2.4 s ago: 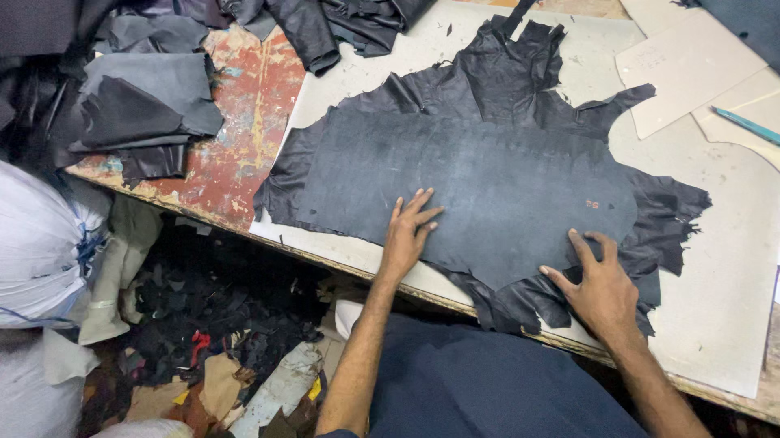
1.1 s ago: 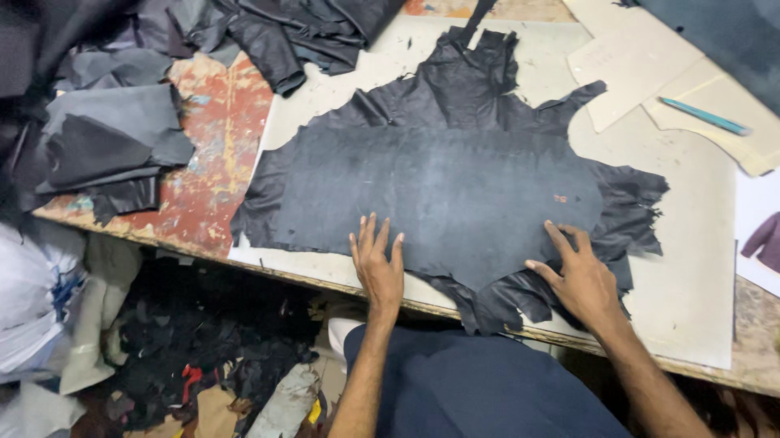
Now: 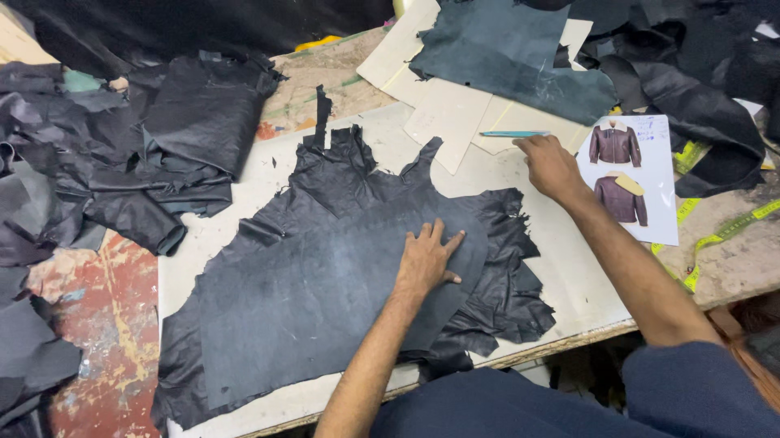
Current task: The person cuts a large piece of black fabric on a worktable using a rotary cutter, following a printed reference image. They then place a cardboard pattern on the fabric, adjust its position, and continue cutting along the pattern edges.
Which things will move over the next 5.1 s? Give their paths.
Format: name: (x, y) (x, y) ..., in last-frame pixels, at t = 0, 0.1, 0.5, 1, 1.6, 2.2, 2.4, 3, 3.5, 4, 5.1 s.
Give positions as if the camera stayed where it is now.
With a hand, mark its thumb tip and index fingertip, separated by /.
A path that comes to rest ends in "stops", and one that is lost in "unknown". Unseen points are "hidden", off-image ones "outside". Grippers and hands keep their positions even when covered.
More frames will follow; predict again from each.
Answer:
teal utility knife: (514, 134) (514, 134) (510, 149) (445, 193) (448, 195) (490, 227) (497, 242) (486, 281) (471, 298) (437, 336) hidden
ragged black leather offcut: hidden hidden hidden hidden hidden hidden hidden (471, 246) (471, 246) (471, 246) (487, 393)
left hand: (458, 283)/(463, 232) (460, 285)/(467, 233) (465, 294)/(483, 240) (469, 294)/(487, 242) (465, 300)/(483, 244) (462, 299)/(483, 243) (464, 297)/(483, 241) (471, 293)/(490, 239) (475, 292)/(495, 237) (476, 294)/(497, 238) (467, 296)/(490, 241)
right hand: (526, 158)/(514, 138) (519, 139)/(501, 118) (522, 157)/(519, 145) (453, 206)/(440, 182) (458, 207)/(443, 193) (497, 243)/(483, 222) (503, 257)/(493, 233) (488, 294)/(497, 269) (475, 304)/(492, 286) (439, 347)/(460, 326) (575, 325)/(571, 317)

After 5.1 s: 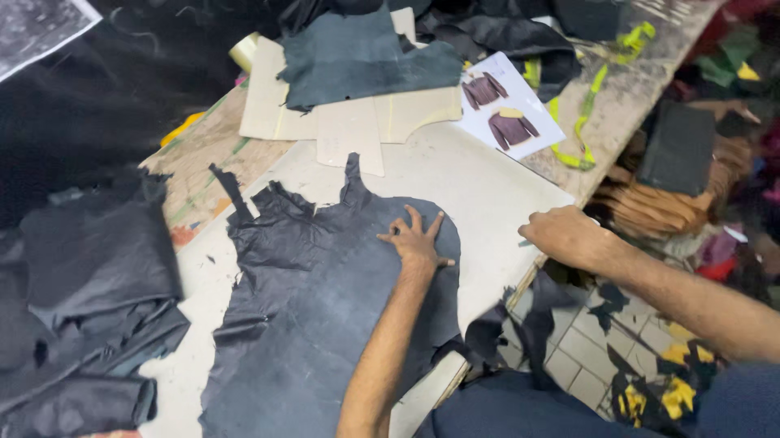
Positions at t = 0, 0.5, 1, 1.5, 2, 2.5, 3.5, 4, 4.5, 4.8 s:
teal utility knife: hidden (432, 207) (236, 377) (218, 398) (254, 349) (271, 318) (270, 325) (279, 312) (320, 265) (346, 235)
left hand: (452, 268)/(441, 214) (340, 311)/(297, 309) (302, 374)/(235, 404) (306, 373)/(221, 408) (302, 378)/(214, 413) (283, 371)/(198, 408) (242, 337)/(229, 347) (232, 342)/(220, 355) (218, 347)/(209, 361) (210, 349)/(204, 364)
right hand: (543, 236)/(536, 232) (442, 216)/(428, 202) (256, 366)/(225, 375) (232, 390)/(215, 390) (269, 339)/(252, 343) (289, 304)/(264, 312) (293, 309)/(269, 320) (297, 303)/(280, 309) (340, 254)/(318, 261) (368, 224)/(345, 231)

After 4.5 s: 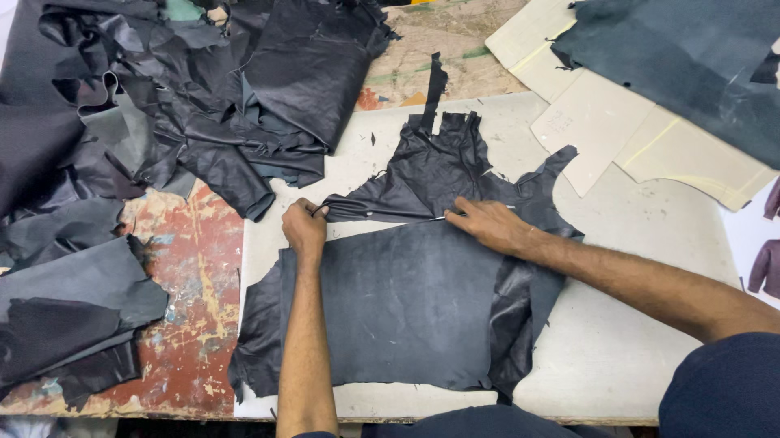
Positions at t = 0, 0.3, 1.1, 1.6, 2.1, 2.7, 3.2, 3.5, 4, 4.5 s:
teal utility knife: (446, 218) (490, 213) (622, 241) (447, 367) (302, 267) (307, 300) (319, 424) (371, 402) (546, 403) (492, 325)
black leather hide: (433, 183) (440, 180) (513, 308) stops
large jagged black leather offcut: hidden hidden (364, 164) (340, 170) stops
small black leather offcut: hidden hidden (266, 332) (266, 332) (266, 332) (266, 332) (275, 329) (244, 325) (176, 265) (176, 265)
left hand: (326, 207)/(314, 212) (320, 203)/(309, 210) (208, 146)/(150, 153) (260, 267)/(259, 247) (293, 275)/(313, 244) (302, 270)/(322, 242) (298, 270)/(299, 233) (230, 287)/(230, 272) (370, 322)/(383, 314) (471, 312)/(468, 294)
right hand: (470, 224)/(447, 213) (518, 222)/(493, 209) (629, 256)/(629, 239) (449, 378)/(447, 355) (300, 272)/(301, 257) (307, 312)/(311, 297) (313, 433)/(321, 409) (366, 416)/(378, 395) (532, 401)/(554, 396) (507, 337)/(506, 314)

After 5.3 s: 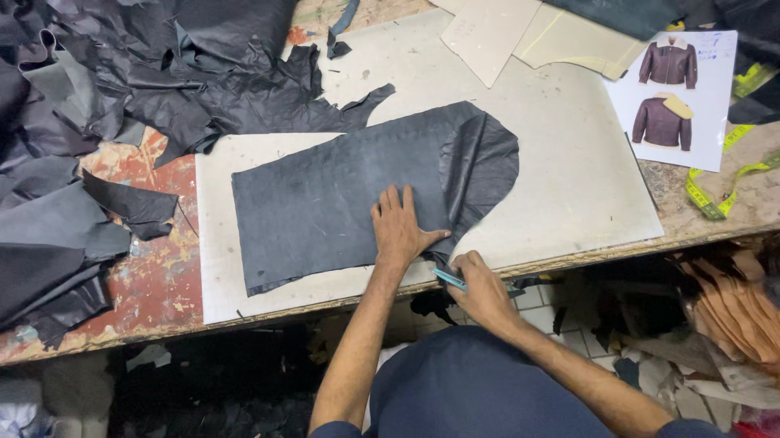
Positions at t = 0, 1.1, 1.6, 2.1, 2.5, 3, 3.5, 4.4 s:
teal utility knife: (451, 279) (433, 210) (510, 156) (459, 142) (530, 166) (433, 187) (428, 183) (265, 275)
grey leather sleeve pattern piece: (366, 201) (364, 199) (363, 196) (363, 192) (381, 189) (373, 181) (365, 182) (365, 182)
black leather hide: (481, 170) (497, 165) stops
left hand: (449, 234)/(405, 186) (452, 236)/(410, 188) (450, 239)/(410, 189) (445, 240)/(411, 188) (444, 243)/(410, 189) (441, 229)/(410, 187) (397, 219)/(390, 180) (270, 282)/(244, 258)
right hand: (448, 277)/(454, 263) (454, 215)/(430, 198) (524, 162)/(518, 157) (467, 149)/(458, 139) (533, 167)/(515, 162) (441, 194)/(428, 180) (416, 179)/(402, 171) (271, 275)/(252, 279)

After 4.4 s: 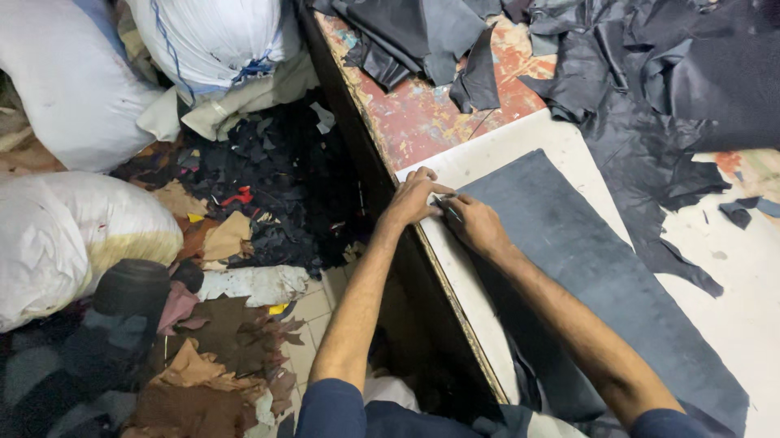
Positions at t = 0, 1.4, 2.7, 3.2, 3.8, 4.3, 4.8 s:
teal utility knife: (450, 211) (556, 347) outside (598, 425) outside outside outside
grey leather sleeve pattern piece: (585, 274) (585, 274) (585, 274) (585, 274) (557, 286) (568, 293) (587, 312)
left hand: (443, 216)/(462, 187) (415, 198)/(414, 181) (506, 308)/(528, 302) (507, 308)/(527, 296) (529, 366)/(514, 357) (519, 348)/(502, 343) (522, 364)/(512, 354)
right hand: (450, 216)/(442, 200) (555, 357)/(552, 333) outside/(542, 417) (595, 435)/(607, 400) outside (650, 408)/(665, 380) outside

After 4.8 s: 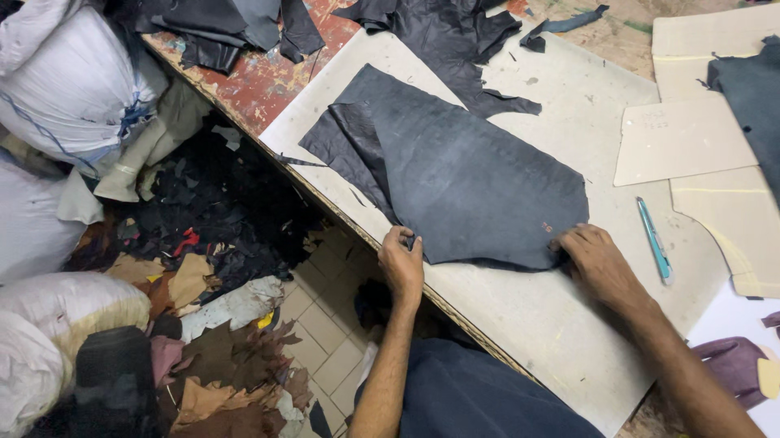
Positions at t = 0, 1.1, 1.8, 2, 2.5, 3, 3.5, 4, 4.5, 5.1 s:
teal utility knife: (653, 240) (653, 240) (653, 240) (653, 240) (653, 240) (653, 240) (645, 218) (482, 221) (413, 226) (412, 232)
left hand: (420, 239)/(409, 234) (421, 241)/(416, 241) (406, 249)/(403, 247) (396, 212)/(398, 197) (389, 199)/(389, 190) (389, 207)/(390, 194) stops
right hand: (564, 265)/(555, 246) (405, 228)/(392, 212) (404, 235)/(383, 207) (404, 236)/(390, 208) (399, 236)/(384, 203) (438, 273)/(429, 238) (640, 236)/(656, 232) (495, 234)/(489, 211) (429, 237)/(407, 219) (426, 239)/(406, 222)

